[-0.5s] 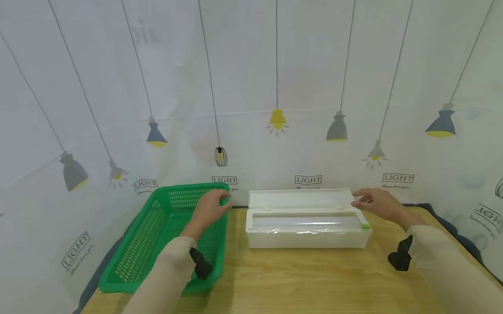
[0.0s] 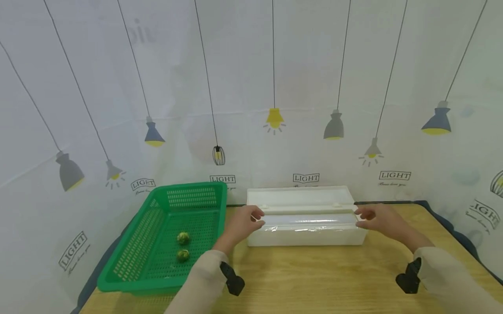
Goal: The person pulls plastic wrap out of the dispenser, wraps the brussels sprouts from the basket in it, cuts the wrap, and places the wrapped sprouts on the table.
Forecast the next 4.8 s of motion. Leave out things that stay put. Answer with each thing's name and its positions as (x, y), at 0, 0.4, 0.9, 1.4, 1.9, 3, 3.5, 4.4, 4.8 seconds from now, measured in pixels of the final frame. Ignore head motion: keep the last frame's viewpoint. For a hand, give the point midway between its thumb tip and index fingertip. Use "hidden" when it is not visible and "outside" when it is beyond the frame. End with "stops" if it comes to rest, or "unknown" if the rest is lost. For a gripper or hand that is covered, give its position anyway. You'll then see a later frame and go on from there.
clear plastic wrap: (308, 228) (308, 228) (310, 227) (310, 224) (310, 219) (307, 209) (306, 206) (306, 199) (307, 197)
left hand: (264, 215) (272, 224) (269, 225) (267, 221) (266, 215) (261, 198) (260, 194) (258, 184) (258, 180)
right hand: (350, 217) (351, 224) (351, 225) (351, 220) (351, 214) (350, 197) (351, 192) (355, 181) (357, 176)

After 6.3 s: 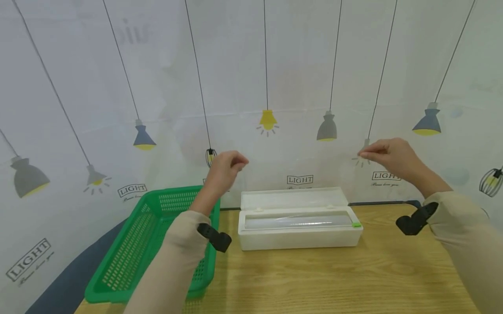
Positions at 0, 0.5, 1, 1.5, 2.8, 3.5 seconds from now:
clear plastic wrap: (301, 188) (302, 187) (306, 193) (310, 204) (316, 253) (311, 269)
left hand: (247, 163) (248, 162) (250, 176) (251, 196) (260, 283) (260, 312)
right hand: (357, 156) (361, 154) (369, 166) (381, 190) (393, 278) (378, 302)

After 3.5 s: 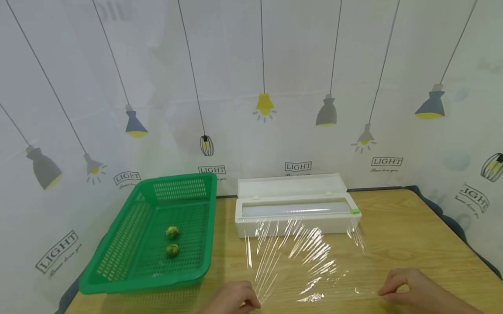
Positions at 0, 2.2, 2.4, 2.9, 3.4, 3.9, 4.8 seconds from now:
clear plastic wrap: (308, 257) (300, 266) stops
left hand: (257, 300) outside (226, 291) (197, 221) (189, 222) (182, 236) (180, 245)
right hand: (375, 289) (363, 291) stops

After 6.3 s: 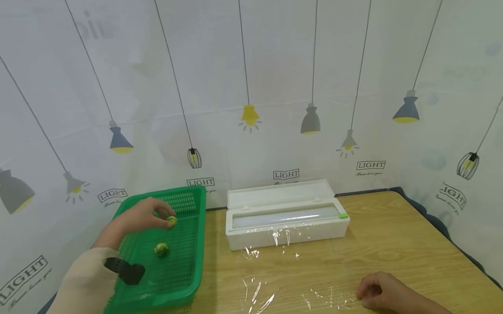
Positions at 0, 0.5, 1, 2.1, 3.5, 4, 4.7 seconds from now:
brussels sprout: (171, 222) (201, 215) (241, 230) (289, 267) (292, 275) stops
left hand: (180, 218) (207, 213) (245, 227) (290, 263) (259, 301) (251, 303) (249, 302)

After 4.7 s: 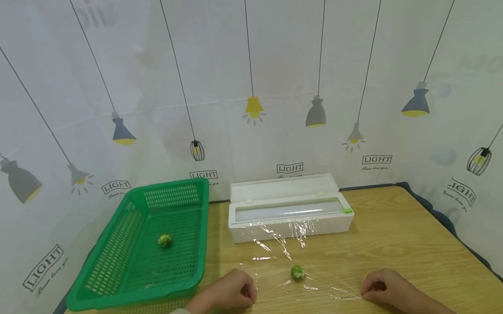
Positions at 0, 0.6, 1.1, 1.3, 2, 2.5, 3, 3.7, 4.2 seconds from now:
clear plastic wrap: (301, 261) (300, 259) (298, 253) (297, 251) (295, 248) (294, 247) stops
left hand: (251, 294) (252, 289) (249, 272) (250, 268) (246, 260) (245, 261) (243, 261) (287, 260) (292, 258)
right hand: (358, 288) (356, 281) (351, 266) (349, 258) (339, 252) (338, 254) (344, 253) (298, 261) (297, 260)

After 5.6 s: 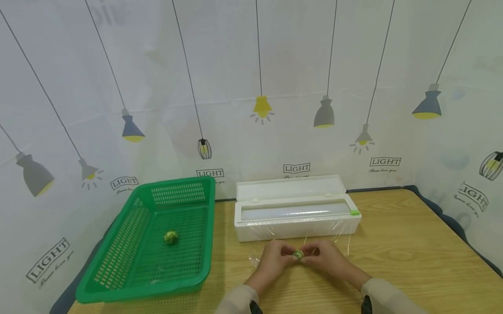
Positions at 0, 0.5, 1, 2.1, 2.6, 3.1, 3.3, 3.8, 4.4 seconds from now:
brussels sprout: (299, 256) (297, 254) (295, 250) (294, 245) (293, 241) (293, 240) (294, 241) hidden hidden
left hand: (296, 251) (294, 250) (292, 246) (292, 243) (290, 239) (289, 237) (289, 236) (298, 231) (318, 221)
right hand: (298, 251) (297, 248) (296, 244) (296, 240) (294, 237) (294, 236) (295, 235) (323, 223) (345, 214)

